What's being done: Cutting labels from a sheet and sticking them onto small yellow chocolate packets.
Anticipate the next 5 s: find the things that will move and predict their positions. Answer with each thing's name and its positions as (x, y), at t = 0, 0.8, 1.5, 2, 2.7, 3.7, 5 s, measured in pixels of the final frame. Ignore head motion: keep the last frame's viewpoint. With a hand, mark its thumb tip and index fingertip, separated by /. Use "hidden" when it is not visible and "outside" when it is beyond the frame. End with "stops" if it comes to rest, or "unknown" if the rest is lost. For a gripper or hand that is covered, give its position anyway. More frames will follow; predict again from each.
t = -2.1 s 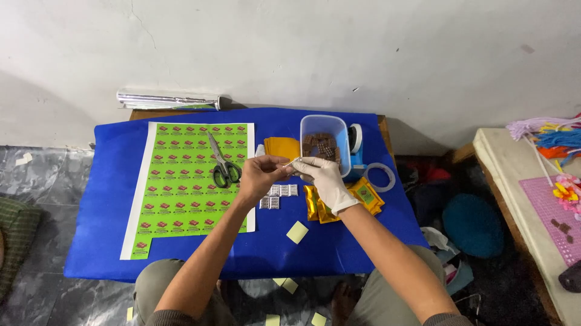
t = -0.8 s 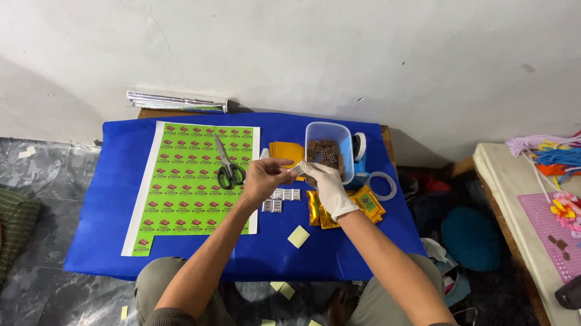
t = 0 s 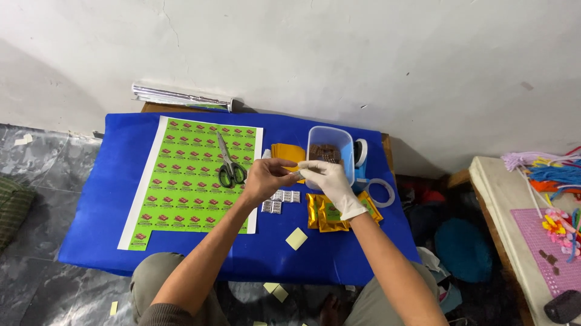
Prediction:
small foil-wrapped chocolate: (299, 171) (298, 167) (302, 174) (305, 180) (308, 182) (309, 182) (305, 178)
left hand: (298, 181)/(296, 164) (302, 174)/(291, 152) (308, 183)/(301, 158) (307, 189)/(305, 162) (307, 190)/(305, 165) (309, 191)/(308, 167) (306, 186)/(304, 157)
right hand: (297, 169)/(299, 162) (299, 166)/(302, 163) (297, 168)/(300, 165) (298, 174)/(300, 175) (300, 171)/(301, 175) (297, 171)/(302, 176) (307, 163)/(298, 167)

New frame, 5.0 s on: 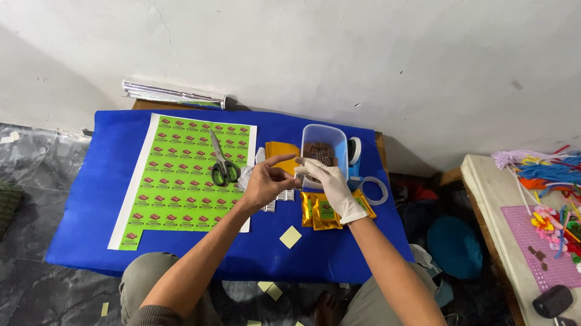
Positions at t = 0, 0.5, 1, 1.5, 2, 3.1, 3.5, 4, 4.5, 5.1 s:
left hand: (300, 185)/(298, 156) (299, 186)/(303, 168) (298, 184)/(300, 171) (298, 185)/(297, 176) (297, 183)/(294, 177) (301, 188)/(296, 166) (297, 190)/(296, 168) (292, 176)/(288, 157) (298, 186)/(293, 159) (299, 189)/(296, 161)
right hand: (301, 162)/(292, 166) (306, 160)/(292, 168) (305, 160)/(296, 163) (299, 174)/(299, 173) (295, 173)/(297, 172) (295, 170)/(298, 171) (299, 165)/(298, 159) (296, 181)/(298, 171) (295, 172)/(298, 166) (295, 175)/(298, 170)

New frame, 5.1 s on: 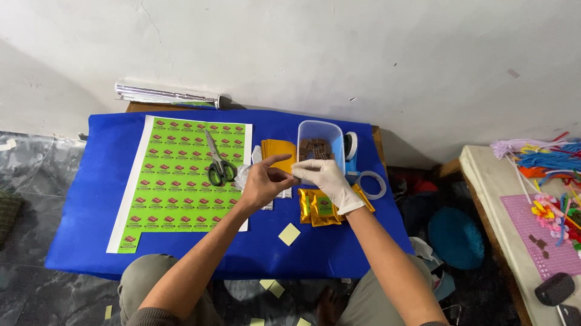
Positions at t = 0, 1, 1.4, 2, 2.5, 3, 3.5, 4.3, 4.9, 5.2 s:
left hand: (295, 185)/(292, 157) (295, 188)/(293, 157) (294, 187)/(291, 157) (292, 185)/(289, 155) (296, 190)/(295, 158) (296, 190)/(298, 159) (296, 188)/(300, 167) (292, 183)/(293, 171) (292, 184)/(291, 177) (293, 185)/(291, 179)

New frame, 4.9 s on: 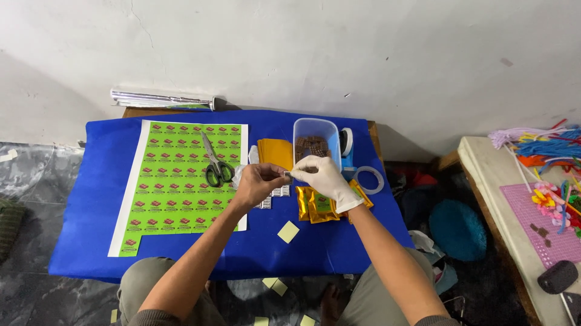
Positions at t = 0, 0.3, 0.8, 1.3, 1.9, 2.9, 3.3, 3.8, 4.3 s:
small foil-wrapped chocolate: (288, 175) (288, 175) (289, 176) (289, 179) (296, 181) (295, 184) (281, 193) (272, 201) (272, 201)
left hand: (289, 182)/(288, 176) (289, 183)/(287, 178) (291, 183)/(289, 176) (287, 180)/(285, 178) (293, 176)/(288, 175) (273, 184)/(271, 176) (262, 227)/(263, 214) (268, 240)/(265, 217) (274, 252)/(265, 223)
right hand: (291, 174)/(291, 170) (291, 176)/(291, 172) (290, 174)/(292, 172) (287, 174)/(291, 173) (296, 174)/(297, 173) (292, 172)/(295, 173) (279, 184)/(284, 184) (275, 193)/(279, 194) (279, 194)/(282, 191)

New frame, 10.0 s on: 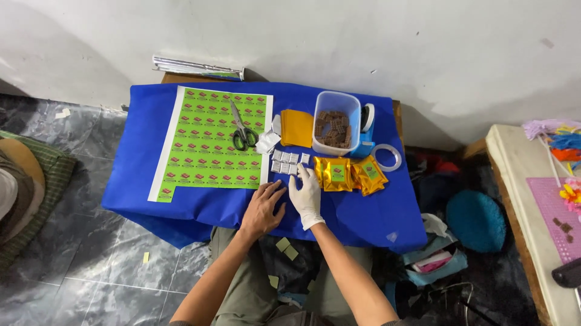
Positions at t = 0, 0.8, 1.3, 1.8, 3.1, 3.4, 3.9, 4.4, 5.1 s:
square silver foil sheet: hidden (270, 139) (270, 137) (280, 160) (278, 184) (279, 183) stops
brown chocolate piece: hidden hidden hidden hidden hidden hidden (338, 135) (299, 180) (284, 190)
left hand: (284, 204)/(286, 189) (273, 148)/(265, 131) (270, 141)/(262, 144) (289, 163)/(285, 172) (279, 181)/(276, 182) (279, 183)/(276, 179) stops
right hand: (293, 177)/(298, 162) (296, 176)/(300, 161) (296, 176)/(300, 161) (282, 173)/(286, 171) (338, 136)/(332, 131) (340, 138)/(336, 134) (338, 136)/(340, 135) (300, 175)/(305, 166) (288, 188)/(290, 182)

